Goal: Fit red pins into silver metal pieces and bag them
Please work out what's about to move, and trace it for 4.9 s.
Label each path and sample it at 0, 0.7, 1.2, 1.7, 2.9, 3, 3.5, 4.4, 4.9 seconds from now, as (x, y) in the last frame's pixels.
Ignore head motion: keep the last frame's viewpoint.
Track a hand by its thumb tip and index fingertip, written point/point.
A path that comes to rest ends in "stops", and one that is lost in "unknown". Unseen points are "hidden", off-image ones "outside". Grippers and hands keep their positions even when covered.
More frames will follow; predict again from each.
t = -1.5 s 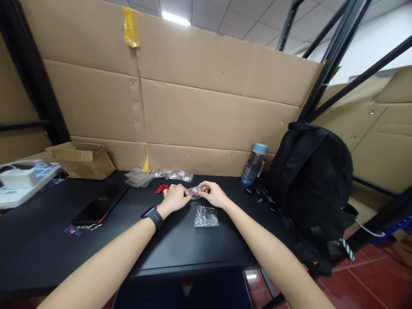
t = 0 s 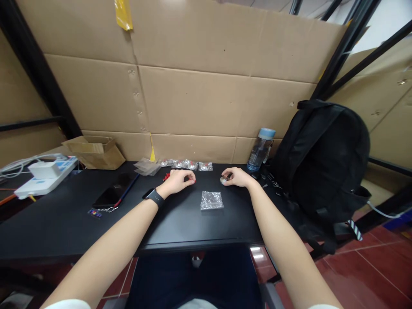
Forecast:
round silver metal piece: (224, 179) (208, 172) (201, 174) (201, 174) (200, 173) (200, 173) (201, 173) (202, 176) (209, 182)
small red pin: (194, 180) (199, 174) (198, 174) hidden hidden hidden (200, 174) (204, 175) (210, 178)
left hand: (194, 181)/(194, 181) (197, 175)/(198, 175) (199, 174)/(199, 174) (199, 175)/(199, 176) (197, 174)/(198, 176) (198, 174)/(199, 176) (199, 175)/(199, 176) (201, 181)/(202, 173) (182, 175)/(186, 171)
right hand: (225, 185)/(222, 176) (207, 179)/(207, 167) (201, 182)/(201, 168) (200, 183)/(201, 169) (198, 182)/(201, 169) (198, 181)/(202, 170) (203, 176)/(201, 176) (207, 175)/(206, 176) (216, 175)/(214, 174)

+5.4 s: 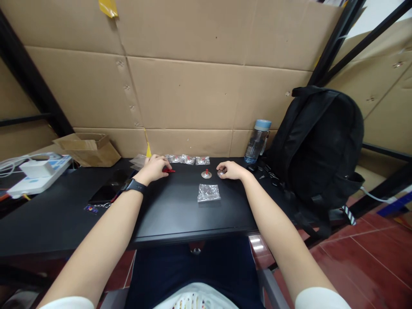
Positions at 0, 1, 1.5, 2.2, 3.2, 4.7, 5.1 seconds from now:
round silver metal piece: (221, 173) (216, 167) (203, 162) (197, 164) (198, 166) (193, 180) (190, 179)
left hand: (167, 173)/(170, 170) (189, 167)/(190, 168) (195, 167)/(195, 164) (196, 165)/(196, 166) (196, 167)/(197, 168) (192, 177)/(194, 181) (191, 174)/(192, 179)
right hand: (222, 177)/(217, 171) (216, 174)/(212, 164) (202, 170)/(200, 158) (195, 172)/(197, 161) (199, 169)/(199, 170) (207, 174)/(206, 174) (211, 173)/(210, 176)

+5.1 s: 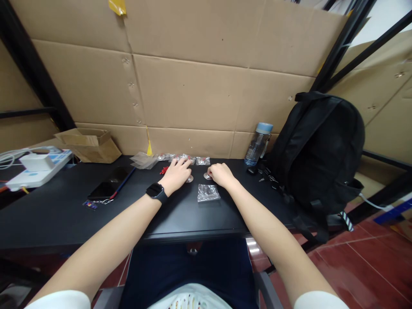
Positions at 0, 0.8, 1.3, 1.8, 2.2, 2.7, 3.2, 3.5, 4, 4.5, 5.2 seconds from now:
clear zip bag: (208, 192) (208, 192) (208, 192) (208, 192) (210, 192) (202, 182) (200, 177) (198, 177) (196, 176) (200, 177) (199, 172)
round silver metal piece: (207, 176) (205, 165) (201, 169) (208, 165) (214, 163) (213, 172) (215, 179) (211, 179) (203, 178) hidden hidden
round silver metal piece: (190, 179) (196, 170) (198, 167) hidden hidden hidden hidden hidden hidden hidden hidden
left hand: (191, 174)/(192, 179) (194, 170)/(194, 173) (197, 167)/(196, 170) (195, 173)/(194, 175) (207, 195)/(214, 194) (189, 185)/(205, 190) (190, 185)/(208, 188) (188, 188)/(207, 190) (188, 188)/(206, 189) (186, 186)/(200, 188) (195, 174)/(194, 175)
right hand: (211, 173)/(210, 177) (207, 164)/(206, 167) (200, 167)/(202, 167) (207, 161)/(204, 156) (211, 165)/(208, 157) (212, 180)/(208, 170) (213, 187)/(213, 183) (207, 188)/(208, 184) (203, 183)/(204, 176) (199, 178)/(202, 172) (205, 172)/(204, 174)

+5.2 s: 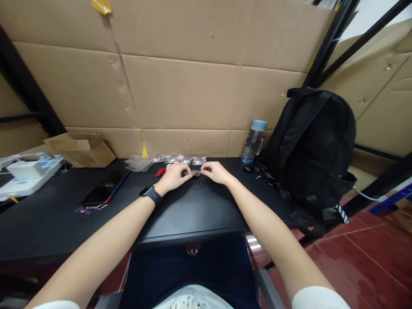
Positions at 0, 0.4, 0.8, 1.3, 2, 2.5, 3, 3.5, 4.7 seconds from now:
clear zip bag: (196, 173) (194, 168) (195, 171) (194, 173) (196, 175) (194, 173) (196, 173) (211, 160) (212, 161)
left hand: (192, 175)/(190, 176) (188, 170)/(187, 168) (188, 167)/(189, 166) (194, 180)/(194, 166) (192, 175)/(193, 175) (189, 175)/(191, 171) (189, 175)/(191, 170) (190, 181)/(193, 173) (148, 163)/(142, 157)
right hand: (201, 172)/(201, 174) (202, 169)/(202, 172) (203, 171)/(203, 173) (200, 173)/(201, 174) (200, 180)/(196, 176) (198, 176)/(194, 172) (201, 176)/(197, 170) (217, 162)/(215, 154) (218, 179)/(214, 172)

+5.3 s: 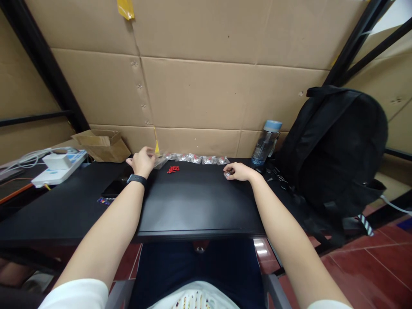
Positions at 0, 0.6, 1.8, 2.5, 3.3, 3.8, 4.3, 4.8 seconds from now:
clear zip bag: (158, 160) (208, 175) stops
round silver metal piece: (228, 174) (228, 174) (221, 165) (206, 165) stops
small red pin: hidden hidden (183, 159) (200, 167) (200, 166) hidden hidden hidden
left hand: (154, 156)/(153, 151) (202, 177)/(208, 164) (184, 159)/(185, 160) (200, 170)/(200, 167) (201, 167)/(202, 169) (201, 166)/(201, 169) (201, 166)/(202, 167) (202, 165)/(203, 166)
right hand: (228, 179)/(224, 173) (228, 179)/(224, 173) (218, 171)/(216, 163) (205, 174)/(205, 159) stops

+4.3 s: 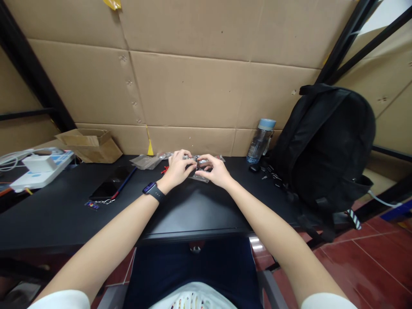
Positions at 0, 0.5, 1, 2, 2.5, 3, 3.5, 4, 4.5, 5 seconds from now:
round silver metal piece: (198, 163) (199, 163) (199, 162) (200, 161) (200, 161) (199, 161) (201, 161) (199, 162) (200, 164) (202, 171)
small red pin: hidden hidden hidden (197, 163) (198, 163) (198, 162) (199, 161) (199, 163) (199, 165) (201, 171)
left hand: (195, 165)/(197, 166) (196, 164)/(198, 165) (198, 164)/(199, 164) (198, 164)/(199, 164) (199, 164)/(198, 165) (198, 162)/(198, 163) (197, 163)/(198, 162) (195, 162)/(197, 162) (196, 165)/(198, 163) (200, 175)/(203, 172)
right hand: (196, 174)/(198, 161) (197, 172)/(199, 160) (198, 173)/(203, 162) (199, 171)/(203, 159) (199, 171)/(202, 159) (200, 170)/(203, 157) (201, 171)/(204, 156) (198, 171)/(201, 161) (201, 165)/(202, 168) (202, 169)/(203, 171)

